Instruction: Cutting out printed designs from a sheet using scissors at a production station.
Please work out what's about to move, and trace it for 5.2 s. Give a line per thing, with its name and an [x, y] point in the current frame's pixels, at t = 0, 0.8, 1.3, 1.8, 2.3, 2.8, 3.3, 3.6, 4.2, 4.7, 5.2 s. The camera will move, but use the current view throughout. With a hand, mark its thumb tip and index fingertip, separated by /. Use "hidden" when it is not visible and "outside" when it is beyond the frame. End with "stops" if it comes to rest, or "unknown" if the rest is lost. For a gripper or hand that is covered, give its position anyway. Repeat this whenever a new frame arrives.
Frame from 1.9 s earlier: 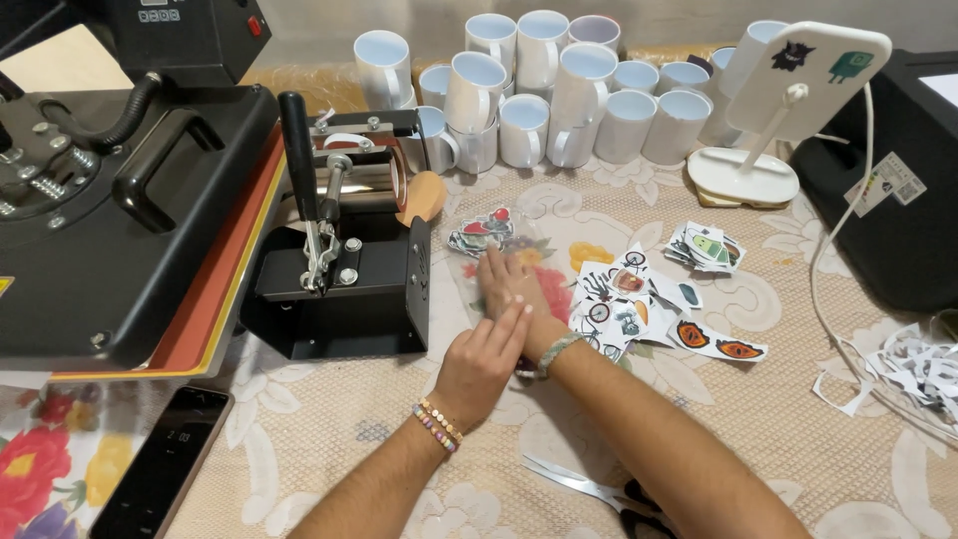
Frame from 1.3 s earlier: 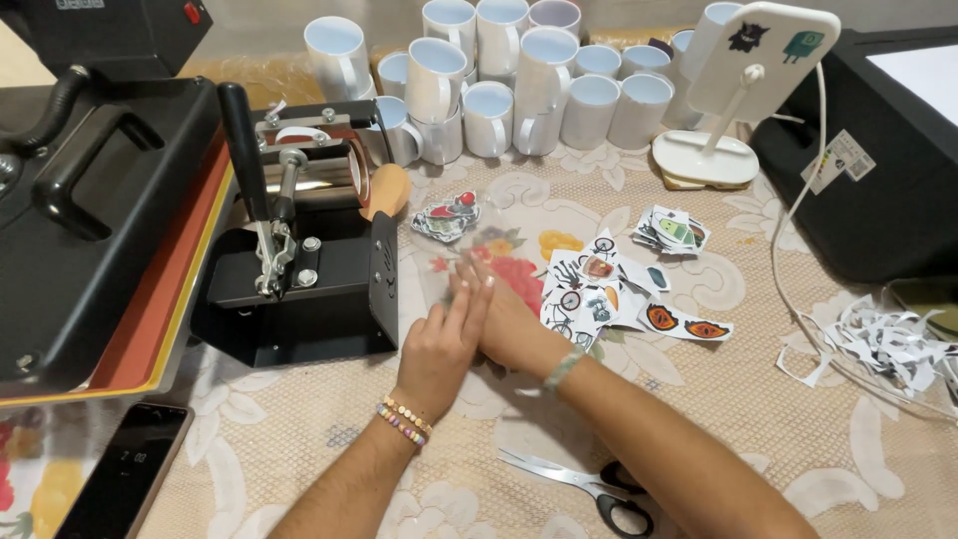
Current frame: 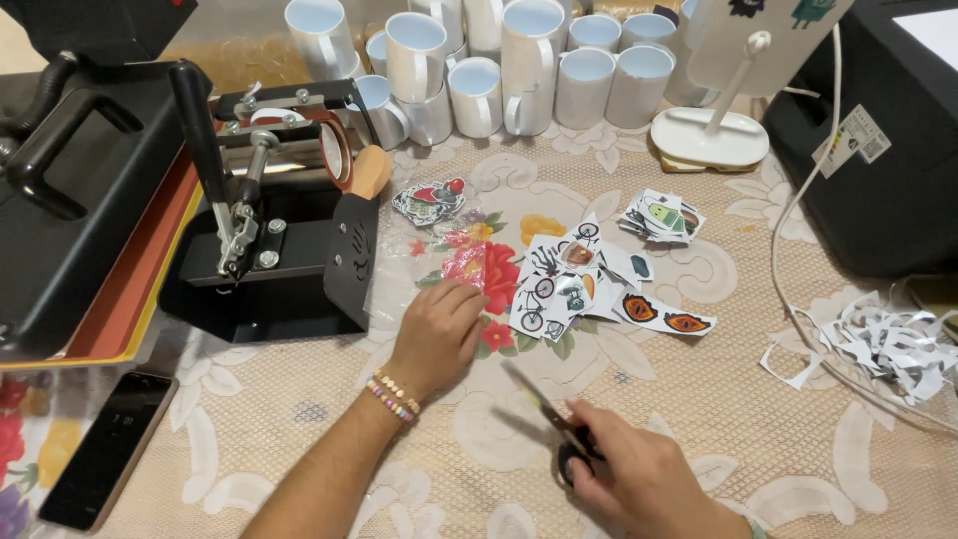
black-handled scissors: [563, 428] [631, 390] [624, 388] [624, 389] [610, 359] [588, 323] [619, 355] [630, 337] [636, 337] [565, 359] [569, 356]
paper cutout with dark monster figure: [545, 259] [545, 259] [545, 259] [551, 256] [515, 309] [509, 371] [526, 362] [524, 338] [545, 308] [516, 305] [522, 302]
paper cutout with green bicycle: [537, 304] [531, 305] [543, 344] [517, 329] [517, 329] [517, 329] [517, 329] [517, 329] hidden hidden hidden
left hand: [481, 315]/[488, 306] [519, 318]/[516, 281] [537, 324]/[529, 298] [551, 273]/[536, 253] [509, 307]/[516, 296] [495, 370]/[495, 356] [513, 361]/[510, 357] [545, 355]/[544, 328] [540, 326]/[534, 346] [524, 323]/[505, 348] [529, 325]/[507, 356]
right hand: [577, 462]/[575, 407] [599, 409]/[617, 376] [595, 406]/[606, 375] [597, 405]/[607, 379] [578, 382]/[613, 376] [562, 337]/[580, 334] [564, 370]/[601, 348] [567, 348]/[609, 332] [556, 365]/[598, 341] [512, 396]/[540, 392] [516, 389]/[544, 386]

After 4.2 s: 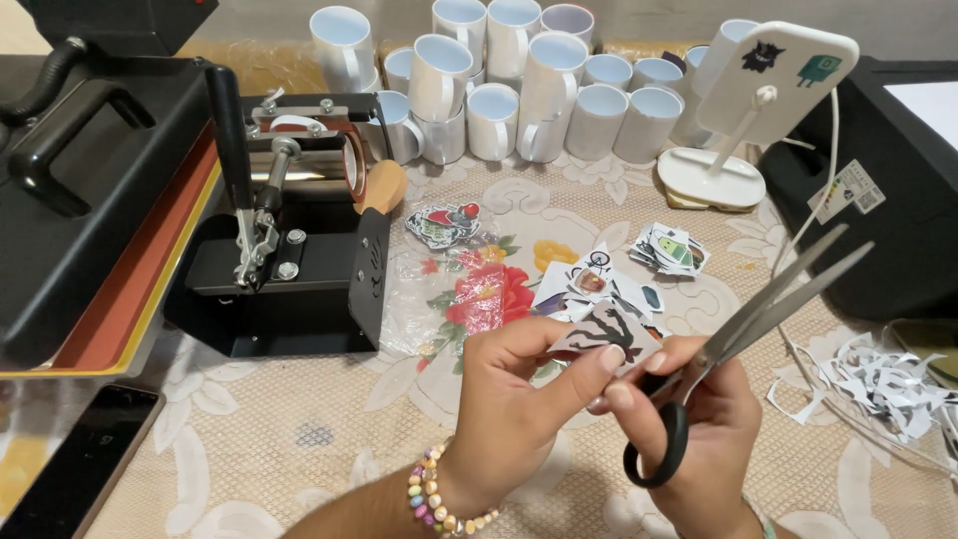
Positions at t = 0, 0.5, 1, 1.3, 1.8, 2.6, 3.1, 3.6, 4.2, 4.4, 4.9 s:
black-handled scissors: [696, 368] [618, 387] [621, 384] [619, 384] [666, 368] [623, 384] [622, 382] [619, 386] [604, 405] stops
paper cutout with dark monster figure: [609, 335] [585, 331] [589, 328] [589, 328] [603, 342] [577, 364] [577, 363] [563, 358] [542, 358] [546, 358] [551, 360]
left hand: [616, 354]/[607, 374] [596, 350]/[573, 375] [598, 352]/[574, 383] [601, 352]/[576, 382] [619, 360]/[621, 366] [599, 360]/[596, 369] [603, 359]/[592, 382] [595, 361]/[580, 374] [568, 368]/[556, 372] [574, 372]/[559, 378] [580, 378]/[562, 379]
right hand: [613, 393]/[656, 370] [566, 423]/[591, 420] [569, 416]/[593, 413] [569, 415]/[593, 412] [604, 396]/[615, 378] [580, 422]/[600, 421] [578, 420]/[598, 424] [573, 423]/[595, 428] [566, 443]/[587, 447] stops

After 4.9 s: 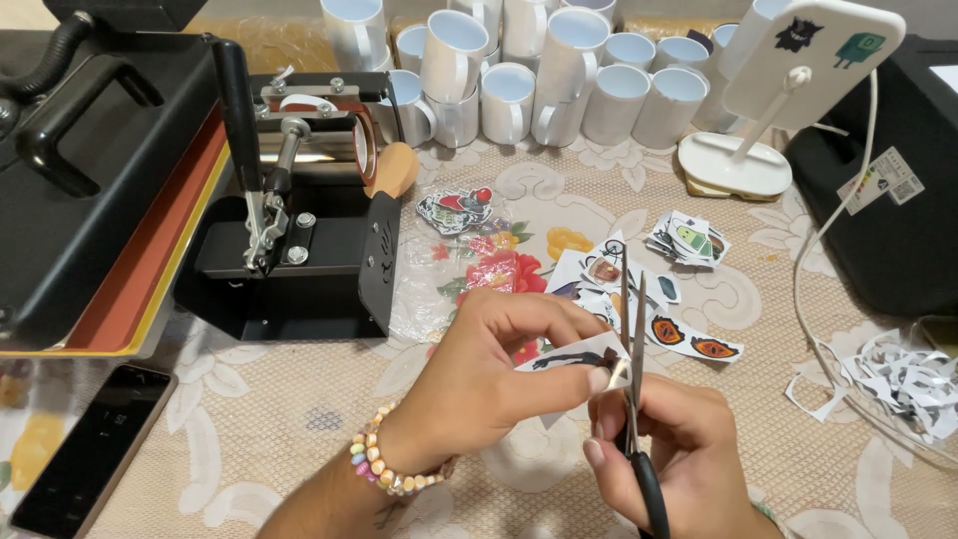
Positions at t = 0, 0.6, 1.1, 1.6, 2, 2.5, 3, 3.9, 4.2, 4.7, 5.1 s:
black-handled scissors: [630, 404] [675, 422] [704, 389] [645, 405] [642, 404] [643, 402] [648, 405] [642, 426] [636, 426] [648, 400] [651, 397]
paper cutout with dark monster figure: [575, 359] [576, 386] [607, 396] [589, 360] [594, 361] [594, 359] [596, 357] [581, 361] [573, 361] [600, 332] [608, 344]
left hand: [605, 379]/[585, 380] [602, 404]/[588, 403] [643, 415]/[641, 412] [634, 368]/[617, 407] [638, 363]/[624, 397] [637, 363]/[616, 410] [636, 373]/[634, 373] [616, 387]/[619, 365] [609, 392]/[589, 395] [620, 362]/[611, 385] [629, 376]/[613, 407]
right hand: [588, 439]/[610, 443] [623, 455]/[647, 461] [640, 416]/[658, 414] [591, 442]/[613, 442] [592, 438]/[616, 438] [591, 437]/[615, 440] [595, 438]/[618, 443] [594, 455]/[622, 460] [592, 461]/[625, 469] [596, 434]/[620, 439] [601, 432]/[621, 432]

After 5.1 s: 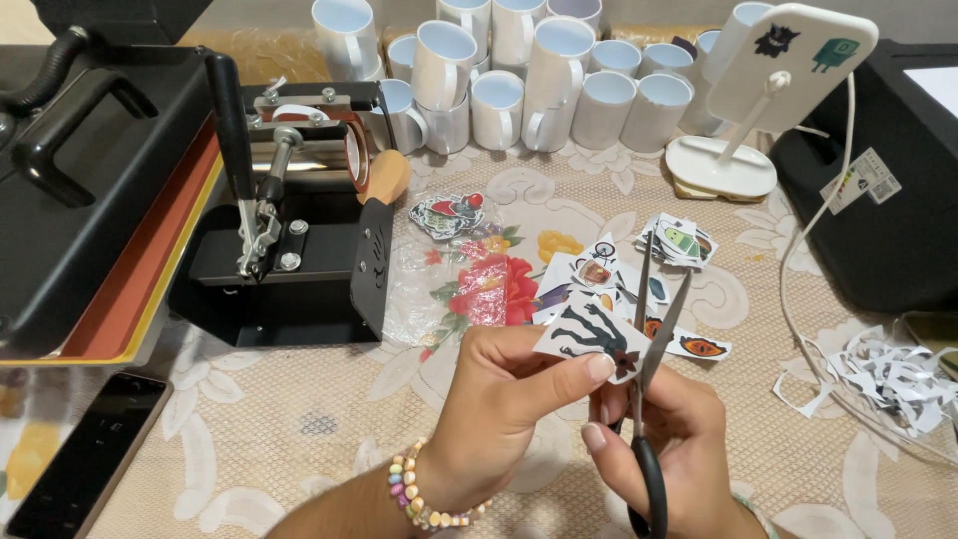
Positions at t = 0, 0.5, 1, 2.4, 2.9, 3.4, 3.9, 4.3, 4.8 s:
black-handled scissors: [638, 389] [637, 392] [637, 394] [625, 422] [638, 405] [637, 401] [634, 410] stops
paper cutout with dark monster figure: [593, 337] [590, 338] [590, 340] [577, 376] [587, 350] [587, 344] [579, 347] [578, 347] [581, 362]
left hand: [613, 367]/[599, 397] [608, 369]/[606, 385] [607, 373]/[594, 393] [572, 407]/[577, 387] [596, 376]/[600, 367] [601, 377]/[596, 383] [585, 378]/[560, 385] [574, 338]/[581, 326] [577, 356]/[583, 347]
right hand: [589, 425]/[609, 424] [589, 431]/[610, 427] [592, 435]/[608, 428] [611, 459]/[643, 474] [597, 448]/[629, 450] [593, 442]/[619, 444] [594, 451]/[624, 458] [591, 449]/[623, 457] [584, 447]/[611, 450]

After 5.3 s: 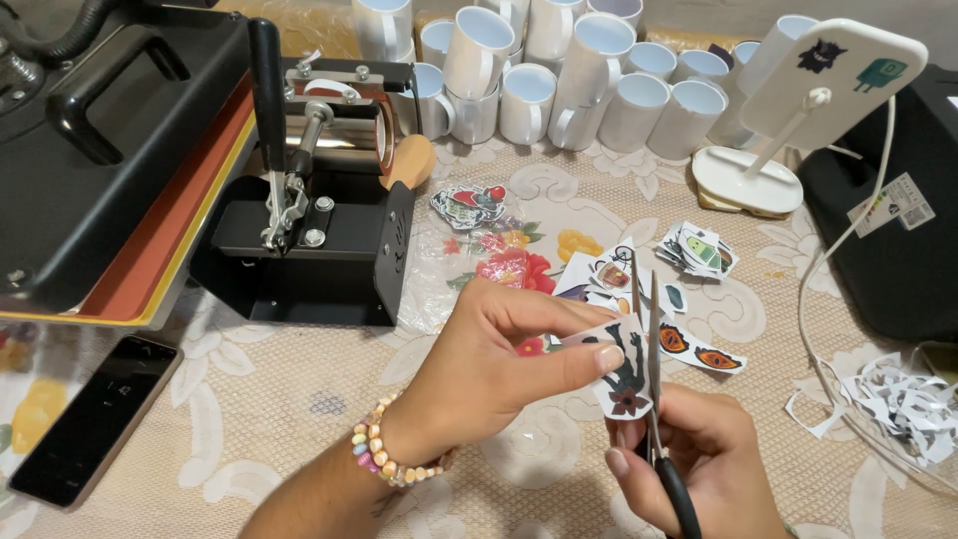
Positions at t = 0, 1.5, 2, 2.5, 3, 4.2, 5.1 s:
black-handled scissors: [653, 416] [659, 420] [708, 395] [769, 378] [669, 409] [669, 407] [647, 432]
paper cutout with dark monster figure: [617, 365] [623, 377] [620, 388] [666, 380] [650, 362] [647, 356] [602, 374]
left hand: [613, 357]/[621, 345] [624, 368]/[626, 365] [631, 384]/[634, 368] [659, 394]/[659, 381] [652, 381]/[636, 404] [646, 377]/[623, 395] [592, 396]/[561, 384]
right hand: [608, 446]/[636, 462] [612, 446]/[624, 447] [646, 426]/[659, 414] [707, 406]/[710, 405] [609, 442]/[636, 444] [610, 433]/[634, 439] [606, 464]/[637, 467]

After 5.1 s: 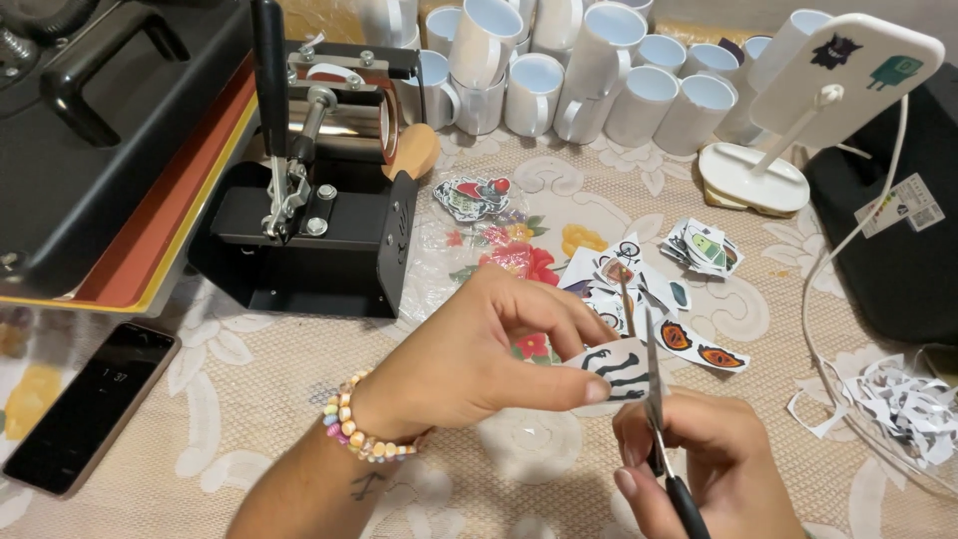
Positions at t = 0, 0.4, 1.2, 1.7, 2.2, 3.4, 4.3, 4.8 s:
black-handled scissors: [656, 431] [645, 432] [650, 429] [663, 428] [661, 421] [664, 421] [684, 419] [671, 422]
paper cutout with dark monster figure: [614, 373] [600, 380] [607, 384] [622, 378] [625, 388] [643, 406] [643, 369] [624, 354]
left hand: [604, 395]/[572, 382] [589, 400]/[571, 390] [600, 406]/[576, 393] [612, 403]/[586, 391] [628, 415]/[605, 405] [662, 465]/[641, 430] [623, 392]/[615, 381] [611, 357]/[602, 358]
right hand: [613, 463]/[645, 467] [617, 478]/[655, 488] [615, 477]/[656, 477] [620, 465]/[656, 470] [616, 455]/[635, 458] [615, 430]/[637, 457] [628, 444]/[654, 459] [622, 451]/[651, 460]

